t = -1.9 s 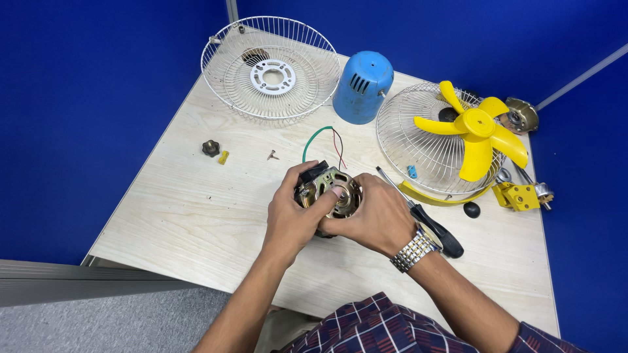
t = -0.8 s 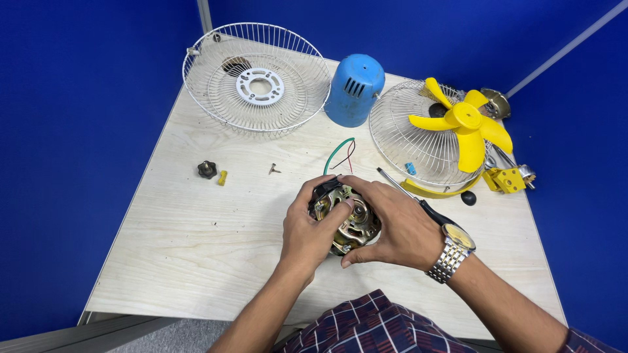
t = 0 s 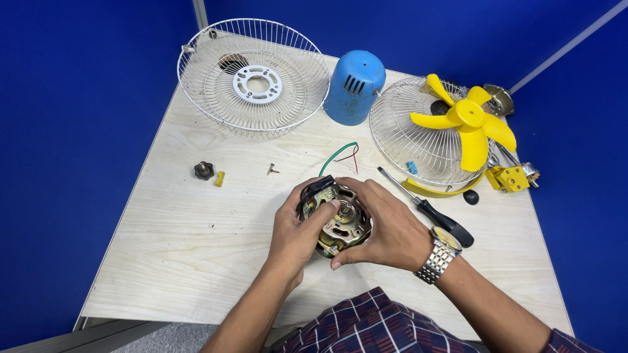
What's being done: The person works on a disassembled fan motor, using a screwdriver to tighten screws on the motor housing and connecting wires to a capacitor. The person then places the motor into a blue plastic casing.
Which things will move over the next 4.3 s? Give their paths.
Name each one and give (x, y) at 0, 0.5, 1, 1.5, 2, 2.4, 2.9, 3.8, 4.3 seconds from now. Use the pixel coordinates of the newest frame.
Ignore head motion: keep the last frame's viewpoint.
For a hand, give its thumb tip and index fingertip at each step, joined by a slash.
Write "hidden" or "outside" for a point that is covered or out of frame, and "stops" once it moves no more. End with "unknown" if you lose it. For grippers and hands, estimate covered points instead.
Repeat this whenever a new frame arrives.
metal fan motor with wires: (336, 218) (344, 222) (344, 221) (345, 222) (342, 218) (343, 215) (343, 213) (348, 217) (350, 217)
black box capacitor: (319, 185) (327, 191) (326, 190) (331, 183) (326, 177) (325, 173) (323, 172) (331, 174) (333, 173)
left hand: (335, 204)/(327, 183) (347, 208)/(334, 181) (346, 211)/(332, 186) (350, 208)/(321, 183) (347, 197)/(326, 163) (331, 177)/(333, 184) (328, 181)/(332, 187) (336, 185)/(339, 191) (340, 189)/(340, 189)
right hand: (334, 270)/(340, 178) (343, 180)/(350, 194) (346, 186)/(336, 196) (344, 179)/(331, 180) (337, 178)/(324, 171) (336, 177)/(323, 167) (371, 174)/(359, 164) (349, 187)/(347, 185) (349, 187)/(348, 187)

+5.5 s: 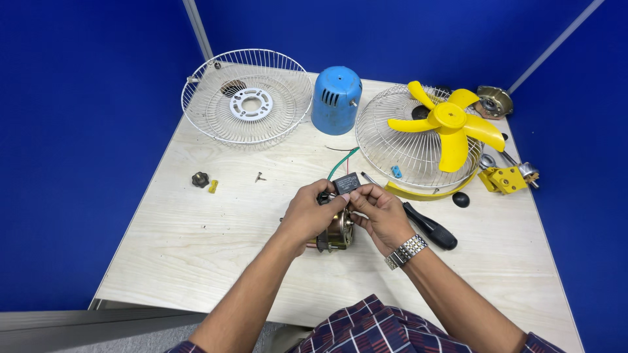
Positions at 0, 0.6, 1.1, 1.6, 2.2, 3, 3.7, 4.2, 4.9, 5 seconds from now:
metal fan motor with wires: (330, 224) (339, 223) (353, 206) (338, 221) (332, 225) stops
black box capacitor: (346, 183) (352, 189) (373, 175) (365, 194) (354, 191) (353, 198) (356, 206) stops
left hand: (348, 198)/(343, 202) (356, 208)/(340, 197) (379, 205)/(362, 187) (360, 210)/(354, 205) (351, 221)/(346, 206) (345, 200)/(339, 183) (355, 203)/(348, 208) (356, 204)/(351, 203) stops
right hand: (355, 195)/(353, 195) (360, 201)/(357, 206) (380, 187)/(377, 197) (364, 194)/(363, 203) (357, 201)/(357, 209) (355, 208)/(357, 215) (354, 206)/(355, 210) (352, 203)/(351, 204) stops

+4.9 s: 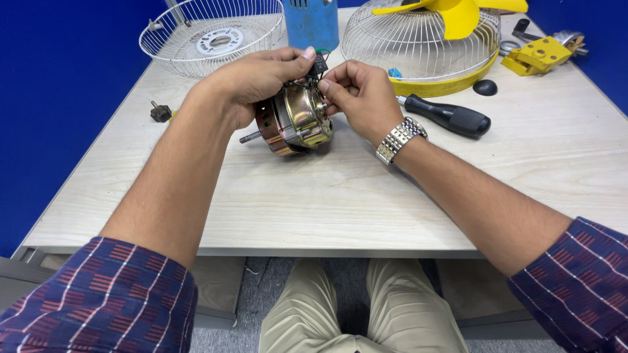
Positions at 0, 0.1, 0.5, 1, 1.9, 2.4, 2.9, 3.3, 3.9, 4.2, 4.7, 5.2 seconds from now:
left hand: (312, 51)/(317, 72) (316, 50)/(317, 70) (316, 45)/(311, 76) (317, 55)/(305, 80) (321, 54)/(312, 80) (319, 53)/(310, 78) (315, 48)/(307, 77) (314, 49)/(306, 79) (314, 47)/(305, 75) (315, 50)/(306, 78) (319, 48)/(311, 81) (316, 55)/(309, 82)

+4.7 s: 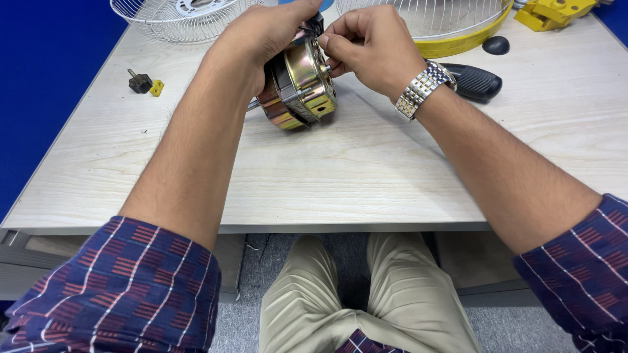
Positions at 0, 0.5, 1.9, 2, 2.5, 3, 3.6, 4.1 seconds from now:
metal fan motor with wires: (296, 84) (296, 81) (312, 59) (313, 59) (304, 56) (303, 62) (339, 14) outside
black box capacitor: (314, 24) (314, 27) hidden hidden (321, 16) (327, 21) outside outside
left hand: outside/(308, 38) (314, 5)/(306, 40) outside/(310, 14) outside/(306, 15) outside/(304, 27) outside/(310, 38) outside outside
right hand: (323, 36)/(324, 43) (326, 45)/(326, 44) (344, 53)/(340, 56) (342, 54)/(340, 57) (362, 47)/(356, 41) (334, 32)/(318, 16) outside outside

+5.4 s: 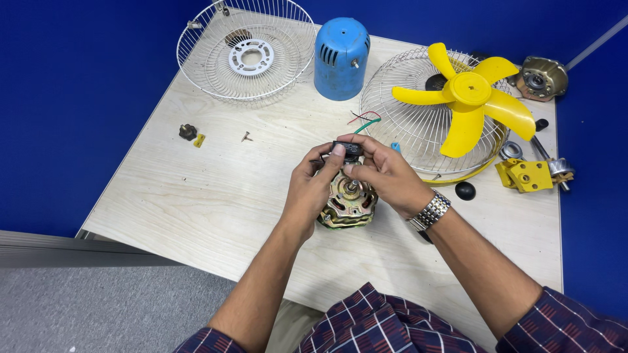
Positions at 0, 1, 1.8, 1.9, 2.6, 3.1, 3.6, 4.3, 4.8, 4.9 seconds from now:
metal fan motor with wires: (346, 196) (350, 198) (352, 198) (347, 197) (338, 195) (331, 193) (327, 204) (326, 187) (338, 197) (341, 198)
black box capacitor: (346, 150) (347, 152) (344, 146) (332, 146) (319, 156) (315, 152) (308, 165) (316, 159) (333, 169) (336, 171)
left hand: (343, 152)/(341, 148) (352, 170)/(338, 155) (335, 154)/(331, 163) (328, 153)/(328, 165) (322, 158)/(331, 162) (312, 156)/(324, 162) (314, 159)/(310, 169) (326, 163)/(315, 166) (339, 174)/(331, 180) (343, 177)/(333, 177)
right hand: (347, 169)/(338, 142) (350, 156)/(338, 147) (347, 152)/(335, 142) (339, 149)/(328, 141) (334, 146)/(324, 156) (329, 144)/(314, 138) (321, 153)/(315, 151) (359, 169)/(355, 161) (382, 210)/(379, 198) (380, 212)/(380, 203)

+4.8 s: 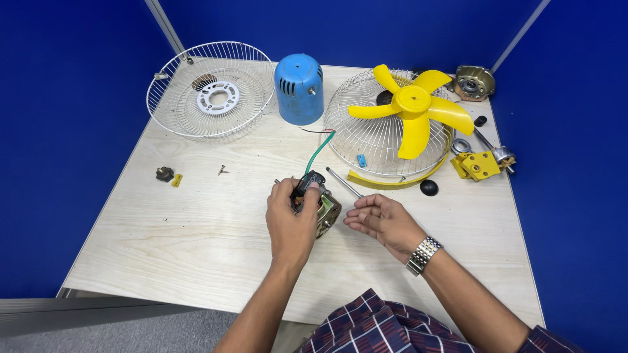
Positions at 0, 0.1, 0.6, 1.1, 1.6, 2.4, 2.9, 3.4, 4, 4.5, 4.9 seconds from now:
metal fan motor with wires: (318, 208) (320, 208) (330, 214) (329, 216) (329, 216) (340, 224) (342, 215) (335, 215) (337, 212) stops
black box capacitor: (309, 183) (312, 185) (335, 204) (340, 205) (346, 220) (337, 198) (327, 183) (320, 182) (321, 179) (326, 178) (329, 177)
left hand: (315, 187)/(309, 194) (319, 188)/(310, 190) (337, 213)/(327, 208) (342, 214)/(329, 209) (348, 238)/(334, 221) (348, 222)/(317, 182) (344, 209)/(330, 182) (336, 209)/(324, 185) (343, 204)/(333, 186) (343, 208)/(334, 182) (344, 209)/(334, 180)
right hand: (360, 216)/(356, 206) (359, 218)/(357, 210) (363, 225)/(358, 223) (355, 219)/(354, 215) (352, 230)/(348, 225) (353, 206)/(348, 202) (342, 192)/(342, 190) (332, 193)/(337, 190) (337, 188)/(340, 182) (341, 190)/(344, 180) (348, 192)/(350, 184)

